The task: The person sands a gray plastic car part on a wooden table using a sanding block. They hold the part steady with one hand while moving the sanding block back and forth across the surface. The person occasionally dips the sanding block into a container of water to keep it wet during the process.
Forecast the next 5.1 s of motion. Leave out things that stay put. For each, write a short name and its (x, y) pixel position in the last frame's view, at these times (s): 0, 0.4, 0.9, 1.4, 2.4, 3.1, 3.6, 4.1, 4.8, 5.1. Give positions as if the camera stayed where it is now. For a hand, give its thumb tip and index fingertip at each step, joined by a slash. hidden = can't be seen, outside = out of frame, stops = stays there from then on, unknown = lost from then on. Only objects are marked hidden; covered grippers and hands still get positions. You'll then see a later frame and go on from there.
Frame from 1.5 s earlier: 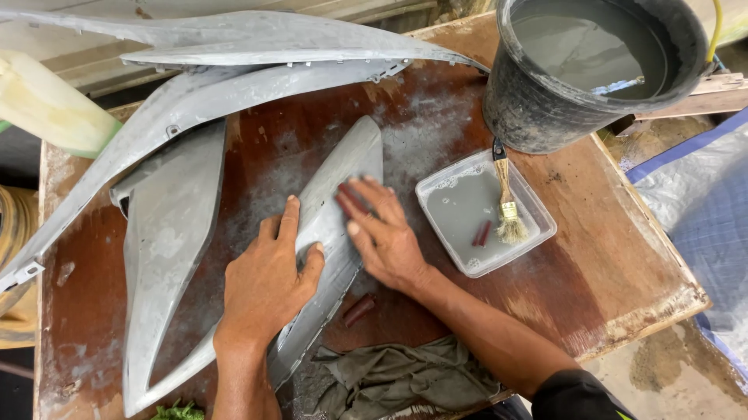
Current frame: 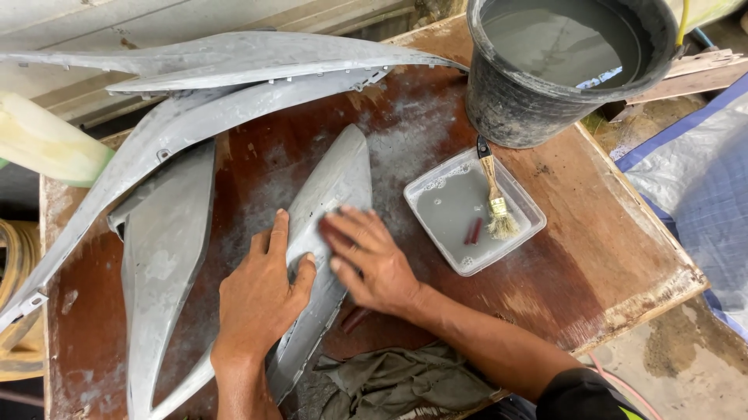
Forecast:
dark red sanding block: (331, 231) (339, 222) (348, 222) (344, 230) (357, 220) (354, 223) (344, 243) (341, 245) (321, 272) (317, 278)
left hand: (305, 260)/(278, 217) (304, 260)/(277, 215) (306, 261)/(278, 217) (307, 259)/(302, 215) (312, 260)/(300, 214) (310, 261)/(300, 213) (300, 257)/(298, 215) (296, 247)/(295, 212) (288, 249)/(300, 217) (286, 248)/(303, 219)
right hand: (334, 258)/(325, 238) (345, 246)/(332, 224) (348, 247)/(340, 222) (347, 256)/(336, 232) (356, 241)/(350, 218) (358, 246)/(348, 220) (346, 260)/(338, 243) (340, 264)/(333, 246) (324, 286)/(309, 269) (311, 299)/(297, 286)

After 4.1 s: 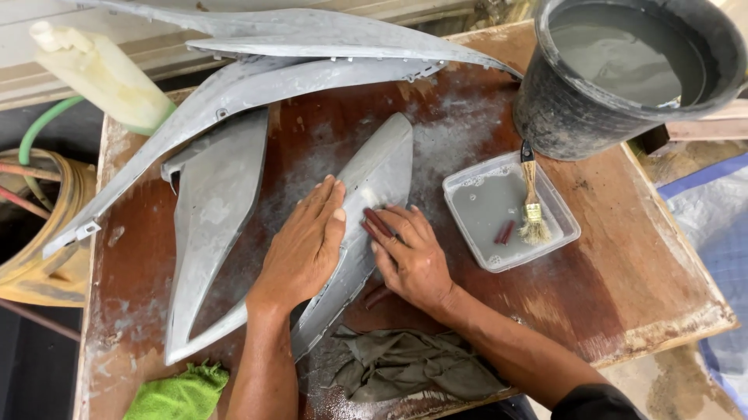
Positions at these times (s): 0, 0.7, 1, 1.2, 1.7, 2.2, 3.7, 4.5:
dark red sanding block: (375, 224) (354, 245) (349, 250) (352, 235) (351, 243) hidden (349, 236) (356, 218)
left hand: (337, 215)/(338, 185) (330, 215)/(342, 192) (328, 215)/(343, 194) (321, 215)/(342, 191) stops
right hand: (371, 242)/(367, 224) (354, 258)/(343, 240) (340, 268)/(329, 254) (356, 250)/(344, 237) (345, 261)/(332, 243) (335, 270)/(323, 255) (341, 252)/(328, 233) (355, 239)/(342, 215)

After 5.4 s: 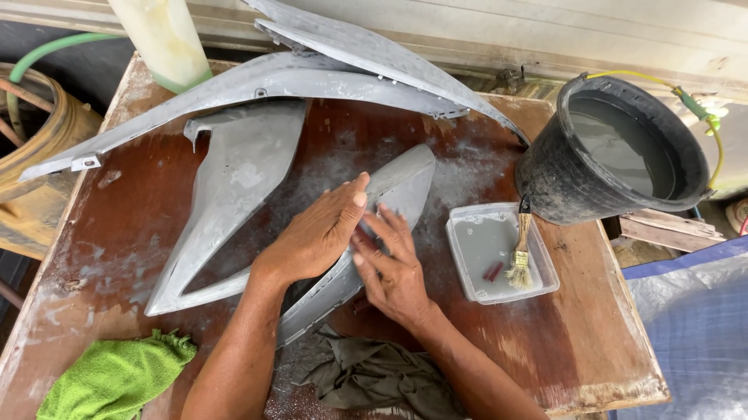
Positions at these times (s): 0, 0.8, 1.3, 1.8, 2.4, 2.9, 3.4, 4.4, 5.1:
dark red sanding block: (363, 238) (372, 238) (365, 242) (365, 243) (388, 218) (397, 215) (400, 202) (380, 208) (398, 204)
right hand: (354, 253)/(345, 232) (366, 253)/(358, 234) (358, 257)/(351, 236) (358, 257)/(351, 236) (383, 235)/(379, 211) (389, 231)/(386, 207) (392, 218)/(391, 193) (378, 228)/(372, 209) (392, 223)/(391, 204)

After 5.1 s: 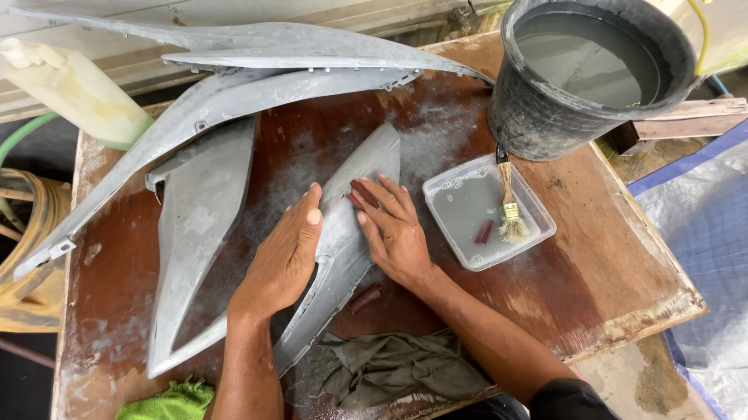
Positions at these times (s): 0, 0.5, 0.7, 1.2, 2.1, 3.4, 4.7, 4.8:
dark red sanding block: (361, 195) (354, 218) (344, 238) (370, 217) (393, 201) (352, 242) (348, 239) (355, 229)
left hand: (310, 216)/(314, 190) (310, 213)/(315, 189) (313, 214)/(316, 190) (315, 217)/(323, 195) (330, 241)/(324, 198) (327, 223)/(323, 194) stops
right hand: (360, 216)/(354, 197) (352, 241)/(343, 217) (345, 256)/(335, 235) (369, 237)/(362, 219) (392, 217)/(389, 200) (347, 264)/(346, 245) (345, 261)/(337, 236) (356, 249)/(348, 226)

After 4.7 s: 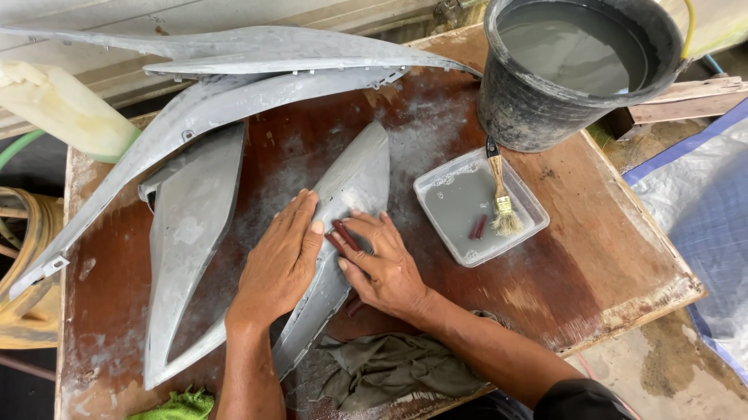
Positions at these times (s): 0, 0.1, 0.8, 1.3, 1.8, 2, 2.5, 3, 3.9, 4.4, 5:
dark red sanding block: (341, 238) (348, 227) (364, 212) (340, 231) (343, 222) (353, 204) (351, 213) (349, 218) (341, 221) (338, 223) (366, 210)
left hand: (317, 225)/(312, 196) (317, 224)/(312, 195) (316, 225)/(311, 198) (318, 231)/(310, 201) (316, 237)/(310, 201) (314, 238)/(310, 200) (312, 245)/(310, 202) stops
right hand: (339, 260)/(330, 235) (350, 248)/(340, 226) (362, 231)/(355, 208) (340, 254)/(329, 230) (345, 241)/(336, 216) (352, 223)/(346, 196) (347, 234)/(341, 207) (344, 241)/(337, 209) (339, 244)/(329, 217) (337, 247)/(327, 219) (364, 229)/(356, 207)

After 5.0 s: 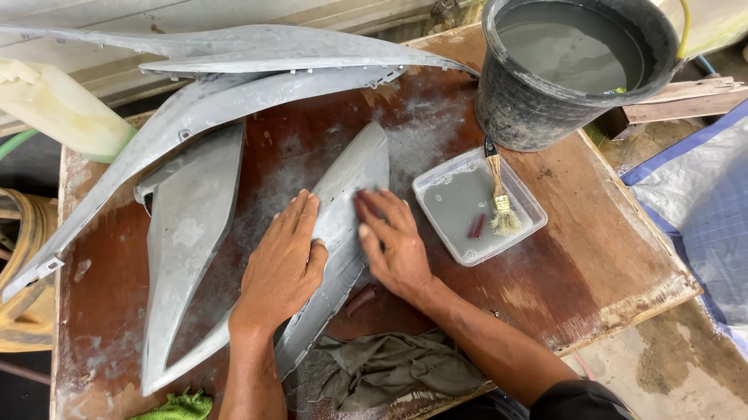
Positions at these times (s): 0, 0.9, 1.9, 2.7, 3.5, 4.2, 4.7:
dark red sanding block: (365, 207) (348, 220) (348, 222) (366, 196) (348, 206) (340, 207) (352, 193)
right hand: (362, 225)/(354, 203) (348, 240)/(341, 219) (344, 240)/(337, 220) (363, 214)/(356, 190) (349, 224)/(340, 203) (341, 225)/(329, 203) (352, 216)/(343, 192)

